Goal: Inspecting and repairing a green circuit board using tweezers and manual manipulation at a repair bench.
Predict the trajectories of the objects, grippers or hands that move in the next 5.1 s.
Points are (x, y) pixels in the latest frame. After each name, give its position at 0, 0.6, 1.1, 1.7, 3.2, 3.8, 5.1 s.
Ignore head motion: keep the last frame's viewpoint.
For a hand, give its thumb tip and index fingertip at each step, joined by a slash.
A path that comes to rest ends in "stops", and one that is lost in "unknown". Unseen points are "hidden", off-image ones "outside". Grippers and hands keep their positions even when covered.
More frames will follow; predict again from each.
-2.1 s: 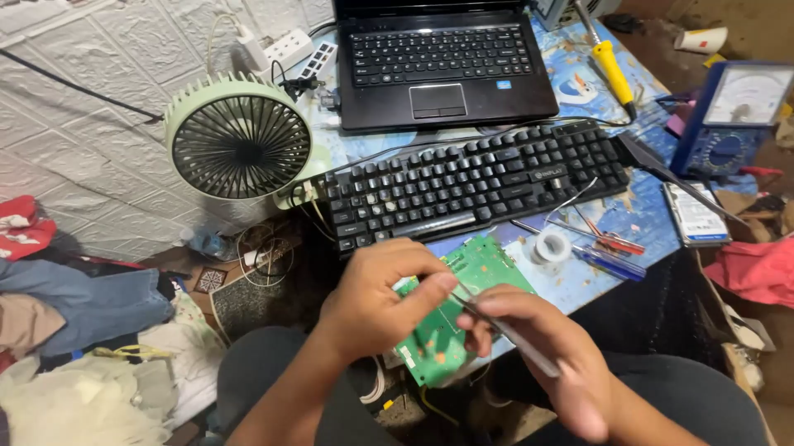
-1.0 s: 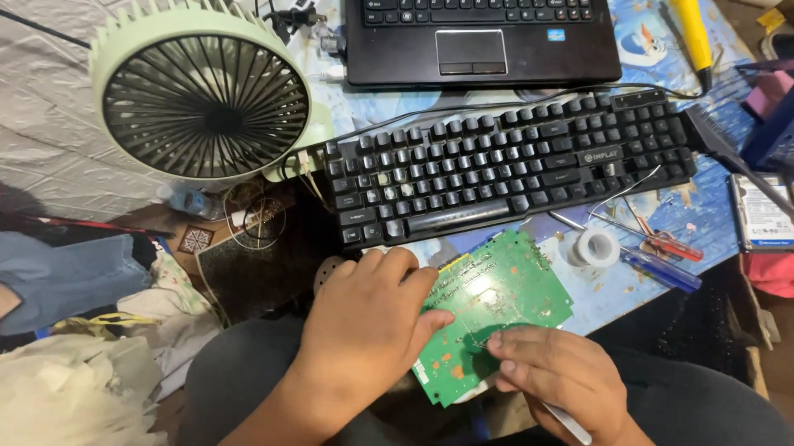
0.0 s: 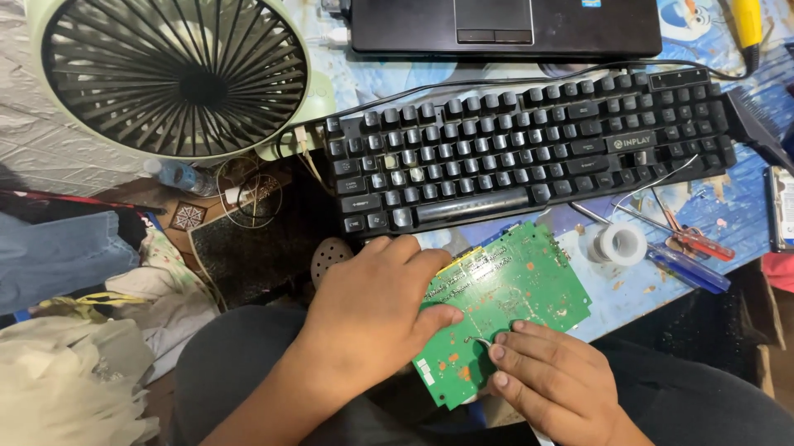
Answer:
left hand: (458, 317)/(445, 261) (457, 319)/(447, 260) (454, 320)/(444, 260) (456, 321)/(441, 263) (456, 318)/(442, 263) (455, 322)/(442, 255) (476, 332)/(453, 235)
right hand: (495, 385)/(496, 372) (492, 384)/(499, 366) (492, 385)/(497, 369) (492, 382)/(498, 368) (492, 382)/(496, 366) (510, 394)/(511, 372) (503, 392)/(518, 385)

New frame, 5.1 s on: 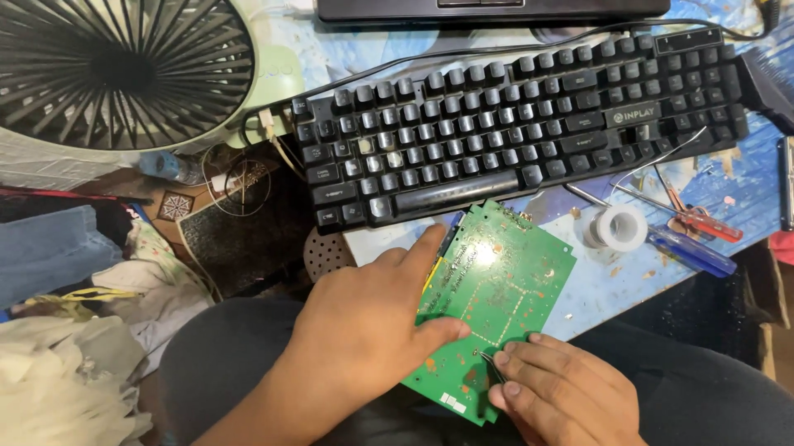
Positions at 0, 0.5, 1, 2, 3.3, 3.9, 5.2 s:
right hand: (490, 392)/(506, 385) (485, 394)/(502, 385) (482, 392)/(501, 385) (467, 387)/(491, 384) (480, 392)/(496, 386) stops

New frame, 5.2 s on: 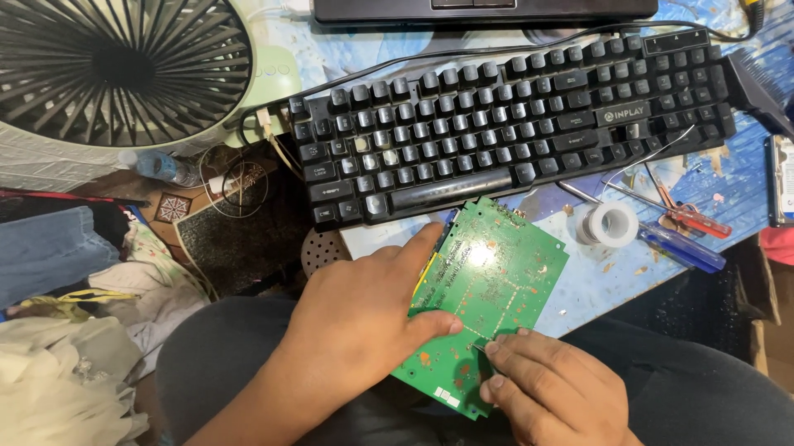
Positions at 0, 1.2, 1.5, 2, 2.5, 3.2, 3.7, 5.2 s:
curved metal tweezers: (506, 396) (505, 398) (507, 400) (500, 399) (505, 398) (503, 400) (503, 403) (591, 374)
left hand: (456, 324)/(437, 224) (457, 323)/(437, 225) (457, 323)/(437, 225) (459, 323)/(438, 224) (458, 324)/(437, 225) (458, 324)/(438, 225) (459, 324)/(439, 226) (503, 370)/(492, 352)
right hand: (479, 387)/(495, 377) (477, 387)/(495, 378) (472, 383)/(491, 381) (467, 379)/(482, 375) (477, 384)/(490, 376) (473, 386)/(484, 376) (466, 384)/(482, 382) (570, 396)/(572, 357)

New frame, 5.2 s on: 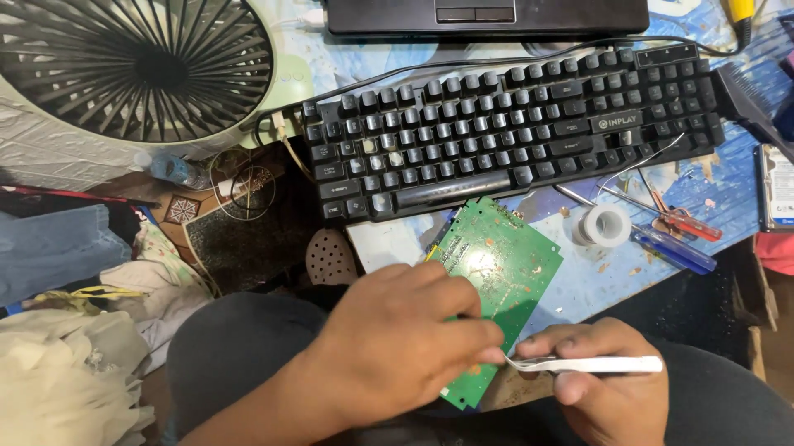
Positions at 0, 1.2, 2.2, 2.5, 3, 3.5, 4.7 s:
curved metal tweezers: (583, 364) (572, 376) (527, 358) stops
left hand: (499, 357)/(489, 340) (504, 359)/(475, 370) (424, 319)/(373, 317) (421, 323)/(386, 308) stops
right hand: (563, 384)/(566, 348) (538, 370)/(528, 337) (508, 346)/(497, 337) stops

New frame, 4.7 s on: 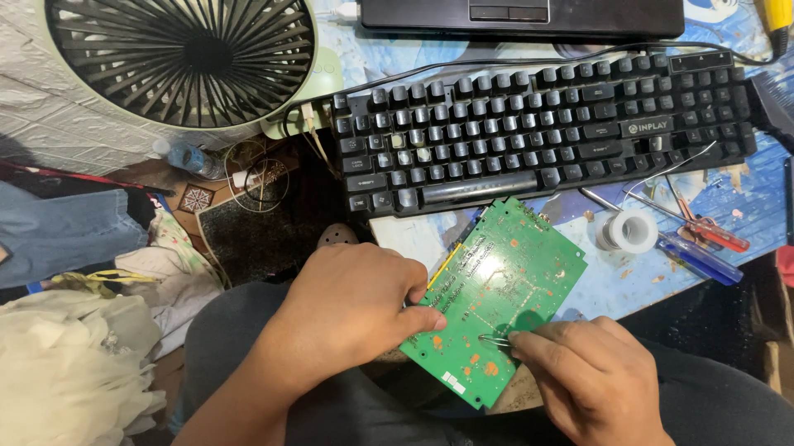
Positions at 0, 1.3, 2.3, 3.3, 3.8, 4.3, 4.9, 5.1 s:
green circuit board: (493, 304) (506, 287) (512, 272) stops
curved metal tweezers: (546, 364) (601, 363) (519, 352) (519, 356) (514, 357) (512, 358) stops
left hand: (441, 322)/(402, 309) (458, 271)/(452, 256) (460, 253)/(465, 224) stops
right hand: (534, 353)/(515, 343) (573, 365)/(564, 336) (504, 343)/(499, 327) (516, 359)/(498, 332) (504, 347)/(494, 330) (494, 344)/(494, 330) (484, 347)/(491, 333) (484, 344)/(490, 334)

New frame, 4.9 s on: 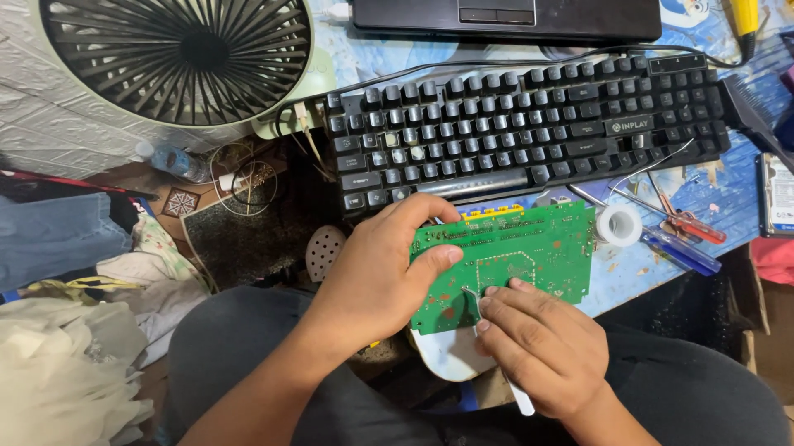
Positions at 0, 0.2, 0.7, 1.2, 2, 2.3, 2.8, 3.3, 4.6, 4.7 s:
green circuit board: (501, 266) (502, 267) (509, 270) (510, 267) (510, 267) (510, 270) (509, 271) (510, 270) (515, 274) (517, 274)
curved metal tweezers: (500, 353) (500, 353) (540, 327) (533, 320) (530, 322) (531, 323) (529, 322) (529, 322) (552, 317) (552, 317)
left hand: (452, 252)/(455, 222) (452, 253)/(456, 223) (467, 265)/(465, 232) (467, 261)/(466, 230) (466, 260)/(465, 229) (466, 261)/(465, 228) (465, 261)/(464, 227) (466, 260)/(464, 227) (475, 297)/(490, 259) (481, 291)/(493, 269)
right hand: (477, 339)/(483, 326) (477, 337)/(483, 327) (518, 316)/(527, 302) (515, 307)/(520, 297) (511, 316)/(517, 299) (512, 314)/(517, 302) (510, 311)/(515, 302) (512, 312)/(512, 302) (516, 319)/(553, 314) (514, 327)/(547, 316)

